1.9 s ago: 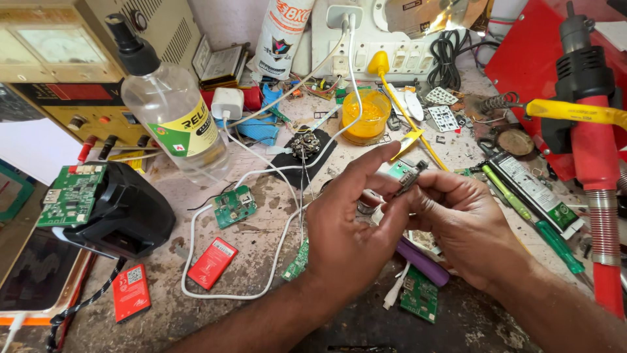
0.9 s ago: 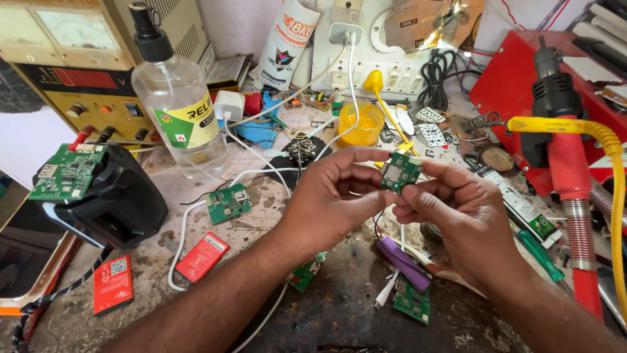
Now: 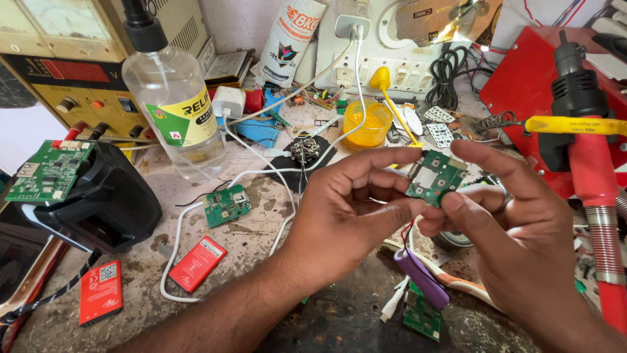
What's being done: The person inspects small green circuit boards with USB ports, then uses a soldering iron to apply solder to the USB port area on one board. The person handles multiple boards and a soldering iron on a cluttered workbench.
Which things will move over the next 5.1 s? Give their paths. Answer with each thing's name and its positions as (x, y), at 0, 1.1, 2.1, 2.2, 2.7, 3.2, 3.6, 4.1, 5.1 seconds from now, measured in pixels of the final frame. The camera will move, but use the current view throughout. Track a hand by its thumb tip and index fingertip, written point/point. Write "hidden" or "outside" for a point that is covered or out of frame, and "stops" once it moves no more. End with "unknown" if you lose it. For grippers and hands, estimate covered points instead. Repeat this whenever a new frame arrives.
small green circuit board with card slot: (435, 178) (453, 230) (441, 234) (440, 234) (435, 231) (434, 231) (442, 227) (452, 186) (427, 179)
purple cylindrical battery with wires: (422, 278) (410, 239) (411, 250) (408, 251) (405, 249) (406, 249) (404, 251) (398, 262) (391, 259)
left hand: (414, 212)/(417, 157) (427, 207)/(436, 192) (419, 209)/(426, 199) (418, 208)/(426, 197) (409, 207)/(417, 198) (412, 206)/(418, 200) (414, 208)/(421, 195) (421, 200)/(420, 185) (407, 199)/(405, 199)
right hand: (455, 205)/(458, 155) (471, 222)/(487, 227) (458, 232)/(471, 229) (456, 232)/(469, 231) (454, 232)/(467, 231) (452, 229)/(468, 230) (465, 225)/(470, 220) (452, 215)/(462, 182) (449, 221)/(445, 183)

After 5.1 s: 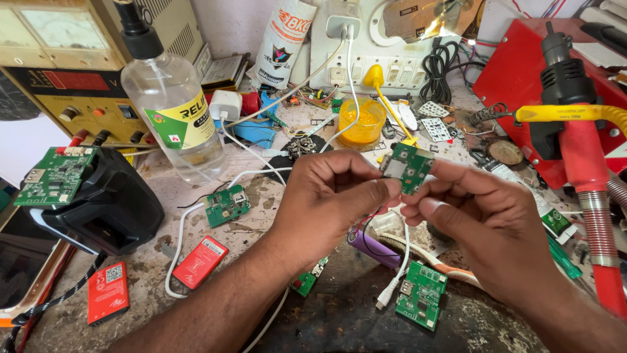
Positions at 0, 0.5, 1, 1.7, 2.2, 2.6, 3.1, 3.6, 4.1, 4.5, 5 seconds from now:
small green circuit board with card slot: (408, 168) (404, 168) (404, 168) (404, 167) (431, 196) (430, 214) (428, 211) (372, 133) (387, 162) (334, 60) (356, 164)
purple cylindrical battery with wires: (374, 249) (374, 247) (374, 248) (371, 246) (387, 256) (377, 243) (360, 246) (367, 231) (436, 242) (552, 211) hidden
left hand: (387, 187)/(386, 188) (385, 183)/(383, 186) (386, 185)/(384, 187) (383, 184)/(382, 186) (398, 211)/(392, 205) (394, 210)/(410, 191) (385, 214)/(408, 185) (375, 156)/(373, 142) (397, 164)/(396, 139) (352, 54)/(346, 40) (381, 142)/(377, 136)
right hand: (432, 209)/(427, 171) (435, 207)/(426, 171) (432, 209)/(424, 173) (425, 211)/(420, 172) (424, 212)/(428, 188) (444, 213)/(464, 216) (438, 212)/(453, 220) (382, 213)/(401, 167) (426, 182)/(422, 169) (542, 140)/(548, 136) (551, 126)/(559, 119)

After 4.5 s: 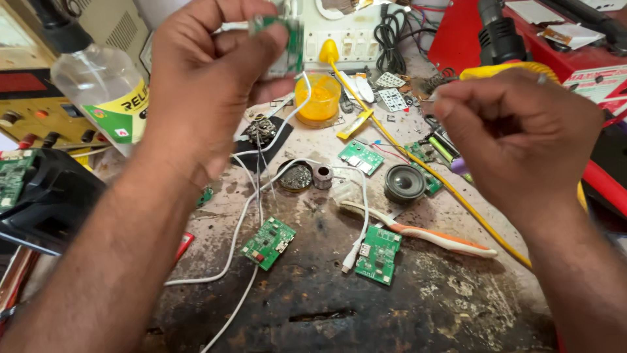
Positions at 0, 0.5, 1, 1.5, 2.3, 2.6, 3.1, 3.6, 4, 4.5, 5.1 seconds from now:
small green circuit board with card slot: (278, 45) (321, 145) (309, 139) stops
purple cylindrical battery with wires: (459, 167) hidden hidden hidden (496, 169) (461, 189) (406, 203) stops
green circuit board with USB port and red connector: (431, 183) (431, 183) (431, 183) (425, 186) (375, 145) (352, 127) (350, 151) (353, 152) (355, 152) (360, 153) (366, 155)
left hand: (274, 42)/(267, 29) (334, 121)/(329, 116) (454, 202)/(415, 163) (422, 206)/(426, 164) (437, 101)/(416, 104) (364, 111)/(364, 123) (334, 160)/(346, 132) (328, 172)/(349, 123) (332, 174)/(351, 125) (334, 181)/(353, 127) (355, 192)/(356, 129)
right hand: (447, 106)/(451, 102) (458, 93)/(464, 86) (465, 92)/(467, 87) (475, 93)/(479, 87) (485, 89)/(483, 83) (434, 125)/(432, 122) (385, 155)/(381, 144) (385, 159)/(383, 147) (385, 159)/(383, 149) (385, 158)/(382, 145) (383, 162)/(378, 146)

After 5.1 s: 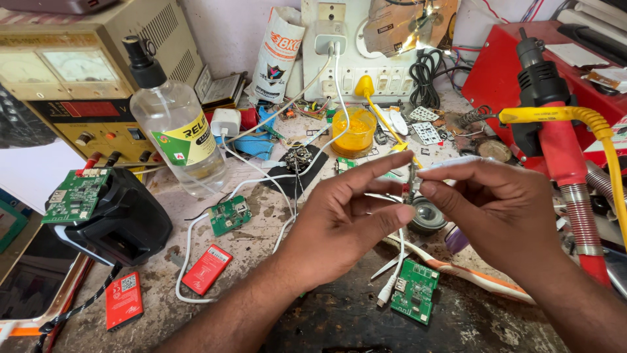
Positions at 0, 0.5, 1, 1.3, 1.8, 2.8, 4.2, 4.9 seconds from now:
purple cylindrical battery with wires: (458, 239) (452, 243) (453, 244) (454, 247) (451, 248) (455, 246) (455, 244) (461, 252)
green circuit board with USB port and red connector: (411, 183) (388, 181) (394, 191) (398, 181) (399, 184) (388, 171) (400, 190) (403, 191)
left hand: (405, 221)/(406, 158) (401, 215)/(392, 151) (389, 197)/(400, 153) (397, 207)/(402, 150) (399, 215)/(395, 147) (392, 198)/(389, 140) (407, 221)/(401, 154) (409, 222)/(408, 156)
right hand: (431, 191)/(426, 175) (429, 197)/(423, 182) (433, 196)/(427, 181) (433, 198)/(429, 182) (433, 196)/(440, 174) (448, 196)/(464, 153) (438, 194)/(477, 168) (431, 197)/(454, 175)

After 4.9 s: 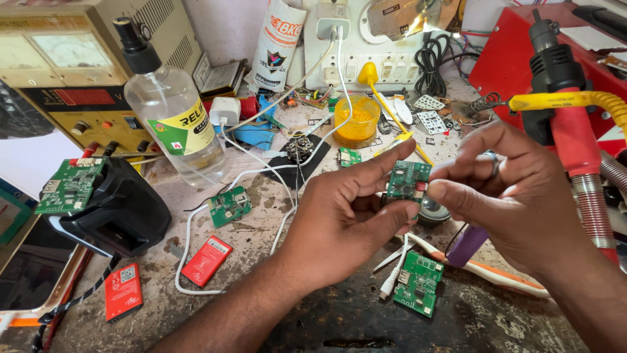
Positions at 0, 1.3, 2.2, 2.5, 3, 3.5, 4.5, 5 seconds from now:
purple cylindrical battery with wires: (467, 245) (473, 236) (475, 240) (473, 240) (474, 239) (474, 239) (462, 235) (462, 233)
green circuit board with USB port and red connector: (408, 181) (423, 174) (414, 173) (413, 174) (417, 170) (418, 171) (414, 161) (422, 159)
left hand: (414, 214)/(414, 145) (409, 210)/(419, 153) (393, 203)/(405, 145) (393, 204)/(407, 145) (386, 188)/(408, 143) (381, 186)/(404, 142) (387, 179)/(396, 130) (399, 189)/(393, 156)
right hand: (438, 188)/(462, 165) (457, 170)/(451, 157) (460, 169)/(444, 154) (462, 170)/(443, 154) (462, 167)/(445, 147) (463, 166)/(445, 146) (428, 201)/(439, 127) (430, 202)/(447, 133)

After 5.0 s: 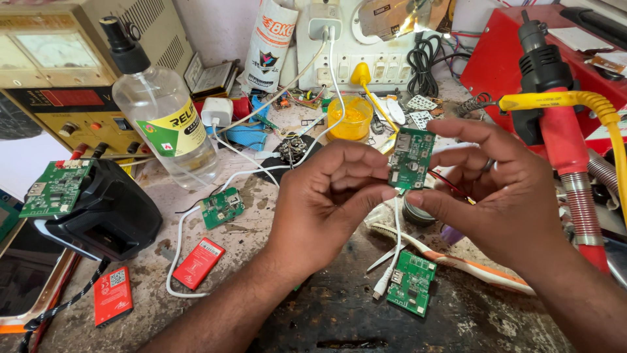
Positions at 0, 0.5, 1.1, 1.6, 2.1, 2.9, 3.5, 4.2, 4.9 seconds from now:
green circuit board with USB port and red connector: (411, 159) (413, 161) (414, 162) (411, 171) (412, 177) stops
left hand: (388, 190)/(381, 156) (381, 194)/(382, 176) (383, 193)/(383, 180) (381, 192)/(388, 128) (380, 199)/(393, 141) (384, 203)/(400, 141) (383, 201)/(400, 143) (380, 196)/(398, 140) (380, 195)/(397, 138)
right hand: (420, 202)/(436, 133) (420, 204)/(442, 135) (418, 202)/(438, 135) (419, 213)/(433, 143) (420, 217)/(433, 145) (426, 218)/(449, 147) (425, 220)/(447, 148) (423, 218)/(443, 146) (424, 217)/(439, 146)

